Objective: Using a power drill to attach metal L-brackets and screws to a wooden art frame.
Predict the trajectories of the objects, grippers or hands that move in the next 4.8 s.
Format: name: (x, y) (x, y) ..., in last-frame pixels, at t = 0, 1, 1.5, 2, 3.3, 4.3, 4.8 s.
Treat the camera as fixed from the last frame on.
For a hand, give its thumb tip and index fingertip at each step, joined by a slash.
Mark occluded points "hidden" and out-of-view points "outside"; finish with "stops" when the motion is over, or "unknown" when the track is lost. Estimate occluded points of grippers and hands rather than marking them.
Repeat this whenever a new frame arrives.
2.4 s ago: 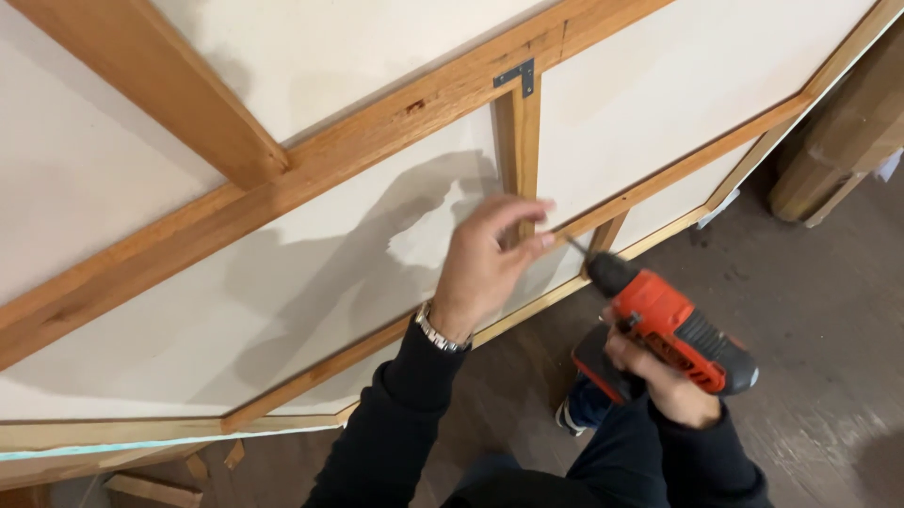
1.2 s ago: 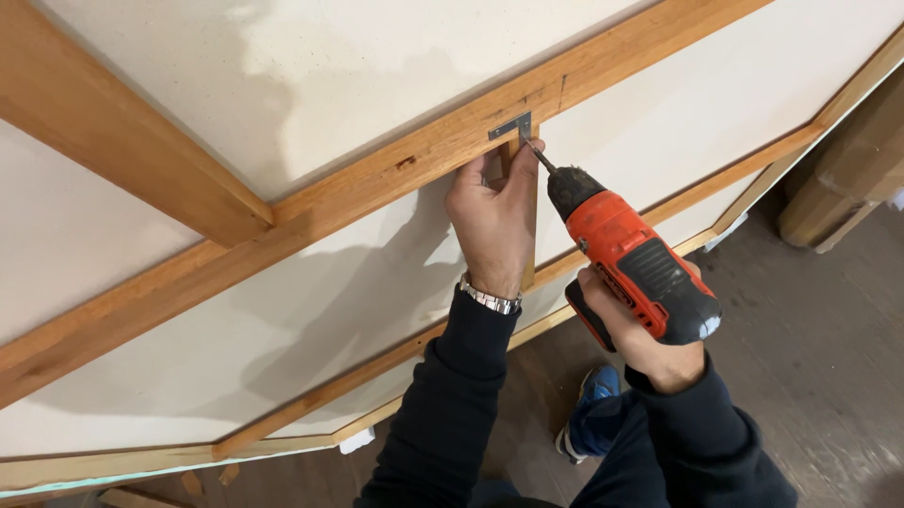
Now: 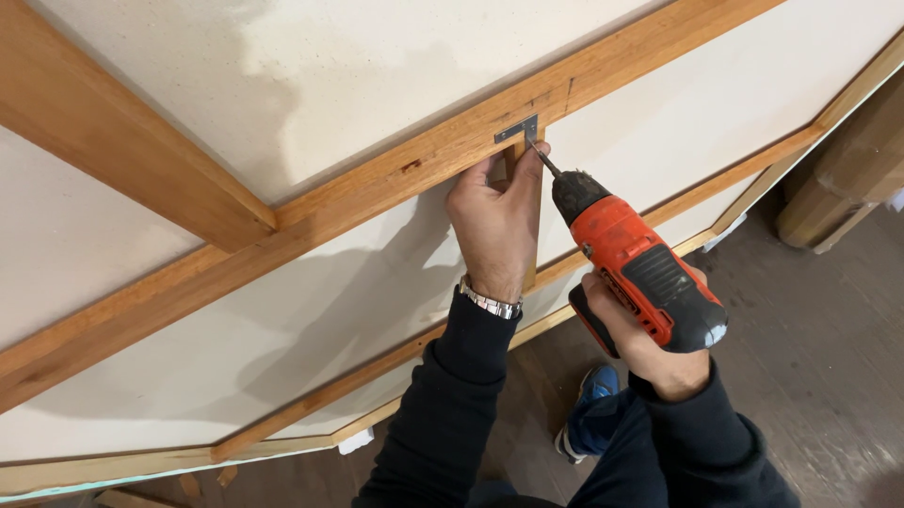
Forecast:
orange and black cordless drill: (630, 257) (624, 257) (621, 257) (617, 254) (625, 239) (615, 244) (642, 363)
left hand: (539, 152)/(531, 139) (533, 151)/(528, 135) (534, 152)/(525, 138) (533, 149)/(524, 139) (530, 148)/(529, 135) (529, 158)/(520, 140) (526, 169)/(509, 146)
right hand: (592, 289)/(592, 265) (587, 290)/(587, 266) (584, 291)/(585, 262) (584, 289)/(585, 266) (585, 272)/(589, 249) (582, 280)/(581, 240) (605, 375)/(611, 369)

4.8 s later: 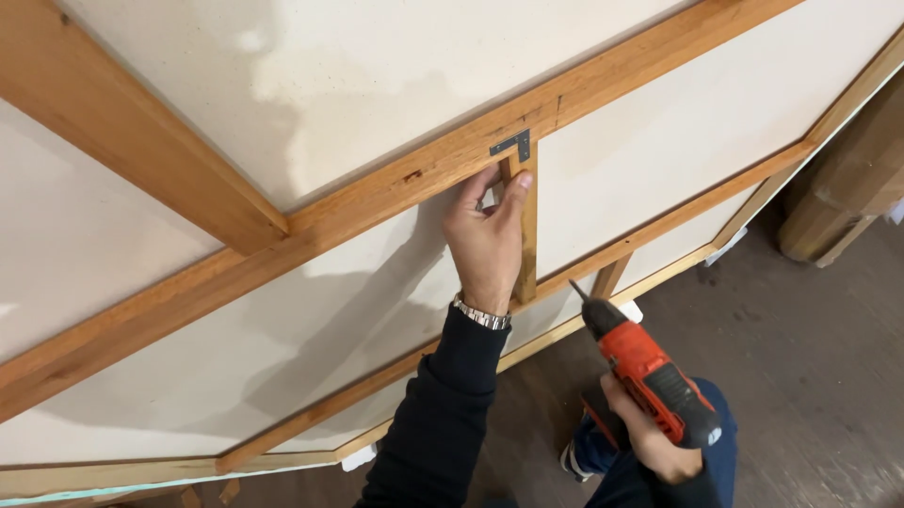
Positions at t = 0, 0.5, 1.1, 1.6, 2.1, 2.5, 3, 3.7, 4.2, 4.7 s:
orange and black cordless drill: (644, 370) (660, 416) (640, 440) (644, 449) (631, 453) (651, 448) (661, 453) (635, 455) (607, 468) (647, 457)
small straight metal bracket: hidden hidden (489, 360) (543, 413) (524, 404) (527, 407) (527, 406) (530, 412) (526, 412) (535, 394)
small brass screw: hidden hidden hidden hidden hidden hidden hidden (552, 386) (546, 383) (580, 365)
left hand: (525, 179)/(509, 158) (536, 234)/(521, 221) (496, 368)/(510, 356) (572, 418)/(586, 407) (552, 404)/(552, 402) (523, 378)/(527, 389) (526, 376)/(533, 381) (540, 381)/(549, 381) (536, 377)/(542, 380) (527, 387)/(540, 382)
right hand: (608, 382)/(613, 376) (625, 427)/(627, 419) (612, 458)/(606, 431) (620, 478)/(599, 451) (606, 486)/(586, 456) (623, 479)/(603, 450) (630, 480)/(613, 451) (600, 476)/(590, 448) (583, 475)/(582, 445) (614, 463)/(620, 446)

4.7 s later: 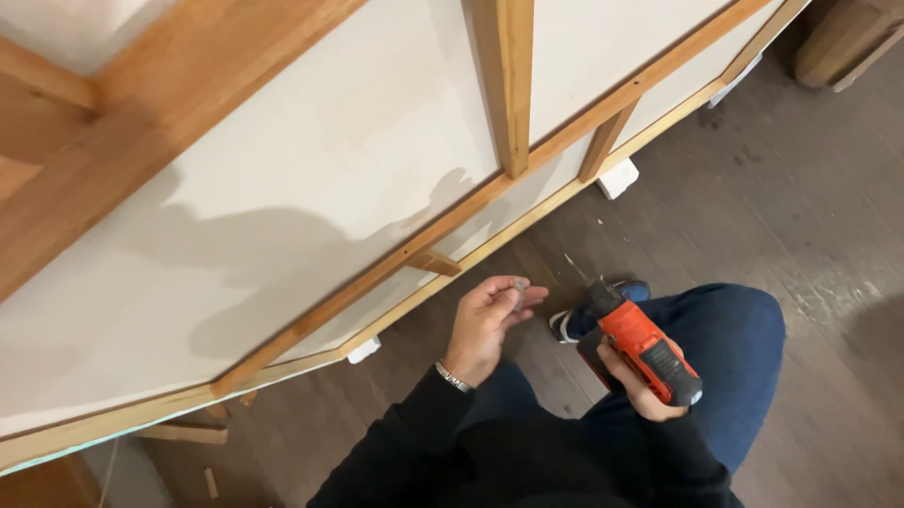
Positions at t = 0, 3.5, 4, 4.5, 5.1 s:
orange and black cordless drill: (638, 344) hidden hidden (687, 398) (596, 223)
small straight metal bracket: (518, 294) (526, 150) (527, 147) (529, 147) (534, 149)
small brass screw: (568, 258) hidden hidden (593, 347) (540, 166)
left hand: (510, 288)/(524, 281) (528, 155)/(521, 140) (528, 153)/(523, 139) stops

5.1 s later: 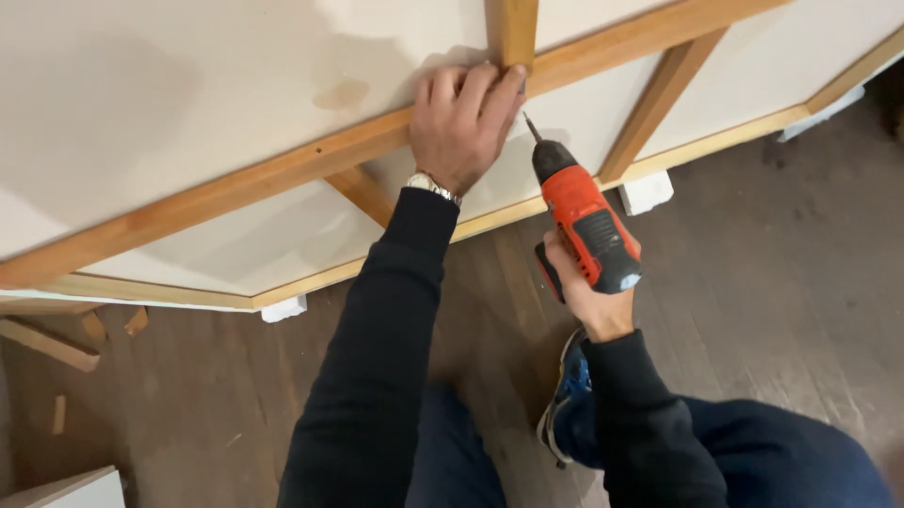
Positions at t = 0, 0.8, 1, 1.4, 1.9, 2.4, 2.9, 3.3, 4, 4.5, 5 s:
orange and black cordless drill: (582, 219) (566, 188) (565, 190) (565, 190) (564, 187) stops
small brass screw: (525, 117) (518, 91) (516, 93) (516, 92) (516, 90) (516, 90) (516, 88) hidden hidden hidden hidden
left hand: (518, 90)/(515, 62) (513, 88)/(513, 61) (509, 86)/(516, 60) (511, 86)/(516, 60) (509, 85)/(516, 58) (511, 85)/(514, 60) (509, 83)/(515, 58) (502, 82)/(517, 56) (501, 83)/(518, 54) (505, 91)/(518, 56) (510, 93)/(519, 57)
right hand: (552, 235)/(562, 216) (539, 210)/(547, 188) (539, 210)/(547, 188) (538, 208)/(547, 186) (536, 207)/(545, 186) (536, 207)/(545, 187) (536, 206)/(545, 190) (537, 208)/(545, 188) (537, 203)/(546, 190) (537, 204)/(544, 187) (534, 201)/(544, 183)

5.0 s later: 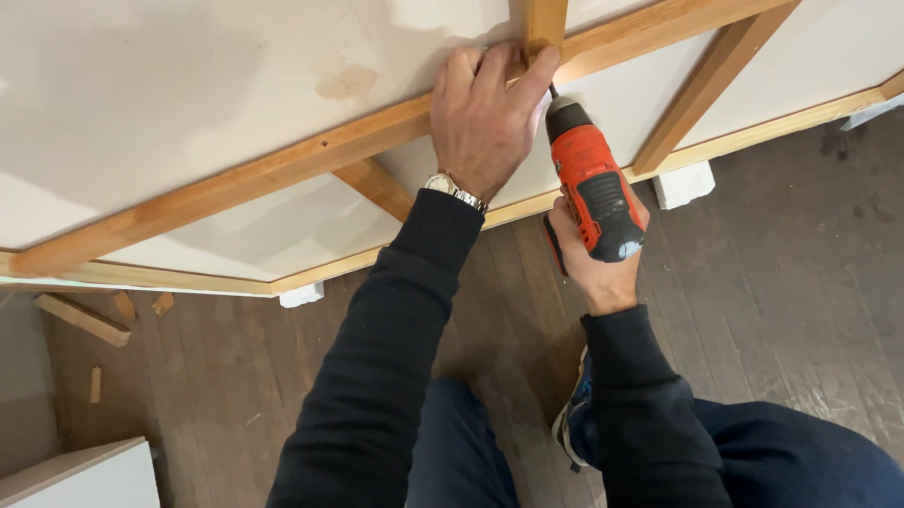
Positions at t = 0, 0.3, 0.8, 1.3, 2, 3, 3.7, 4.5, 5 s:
orange and black cordless drill: (590, 181) (593, 183) (577, 248) (550, 311) (595, 341) (571, 343) (643, 266) (626, 269) (617, 276)
small straight metal bracket: hidden hidden (548, 88) (548, 88) (548, 88) (548, 88) (548, 88) (561, 67) (551, 66)
small brass screw: hidden hidden hidden hidden (482, 255) (465, 267) (581, 148) (565, 165) (553, 173)
left hand: (538, 83)/(550, 44) (539, 79)/(548, 43) (540, 157)/(541, 133) (463, 226)/(472, 229) (456, 245)/(472, 247) (456, 261)/(465, 265) (504, 111)/(514, 70) (513, 95)/(554, 54) (541, 79)/(542, 36)
right hand: (560, 201)/(572, 181) (561, 209)/(572, 194) (559, 269)/(567, 236) (551, 328)/(549, 287) (564, 360)/(559, 333) (557, 359)/(555, 325) (589, 286)/(595, 253) (583, 283)/(592, 258) (577, 289)/(582, 275)

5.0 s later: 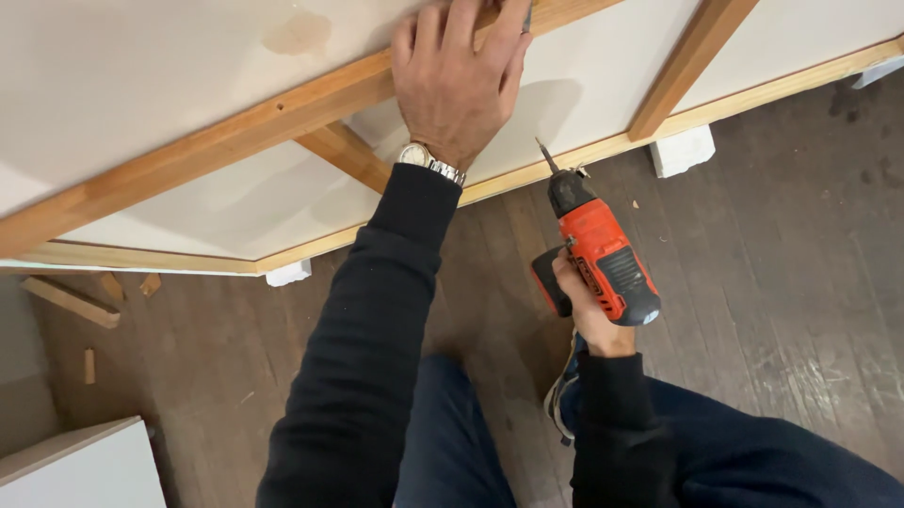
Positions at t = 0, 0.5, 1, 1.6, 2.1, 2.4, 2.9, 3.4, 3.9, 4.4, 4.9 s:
orange and black cordless drill: (602, 250) (598, 249) (601, 247) (593, 196) (570, 163) (568, 163) stops
small brass screw: (538, 141) (536, 142) (542, 140) (544, 72) (523, 39) stops
left hand: (522, 34)/outside (518, 30)/outside (509, 43)/(479, 11) (535, 61)/outside (541, 74)/outside (543, 77)/outside (543, 73)/outside (540, 74)/outside (535, 72)/outside (529, 72)/outside (529, 75)/outside
right hand: (560, 263)/(566, 249) (558, 264)/(564, 253) (561, 262)/(567, 250) (555, 209)/(563, 193) (538, 179)/(552, 150) (537, 179)/(550, 152) stops

